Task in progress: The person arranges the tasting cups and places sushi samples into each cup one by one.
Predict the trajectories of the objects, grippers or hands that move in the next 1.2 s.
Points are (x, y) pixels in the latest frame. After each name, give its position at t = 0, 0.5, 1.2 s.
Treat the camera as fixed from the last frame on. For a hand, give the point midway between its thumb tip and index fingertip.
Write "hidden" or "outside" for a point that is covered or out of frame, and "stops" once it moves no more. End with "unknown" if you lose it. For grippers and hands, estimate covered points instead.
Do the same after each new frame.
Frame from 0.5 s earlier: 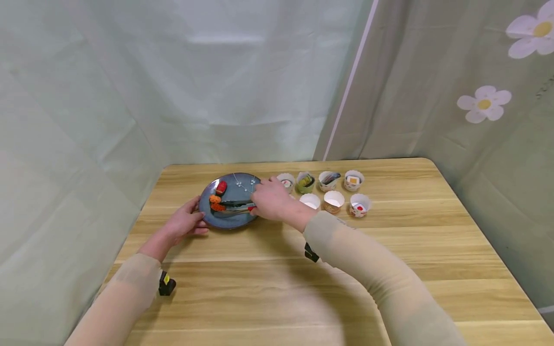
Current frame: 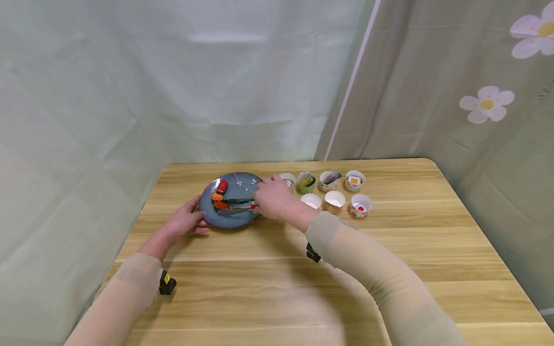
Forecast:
metal tongs with red handles: (248, 205) (251, 201) (264, 192)
red-orange roe sushi in seaweed: (222, 206) (225, 205) (234, 198)
right hand: (247, 208) (251, 202) (260, 194)

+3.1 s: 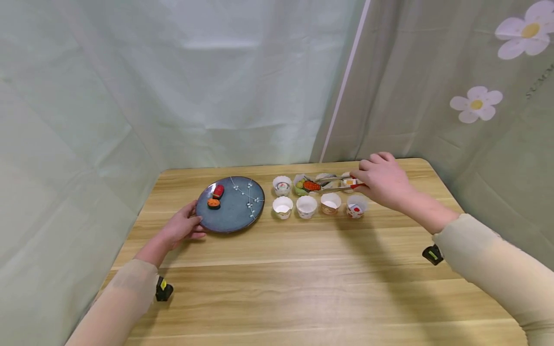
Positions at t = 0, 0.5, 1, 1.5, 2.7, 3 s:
red-orange roe sushi in seaweed: hidden (327, 189) (331, 196) (330, 197) (331, 202) (331, 202)

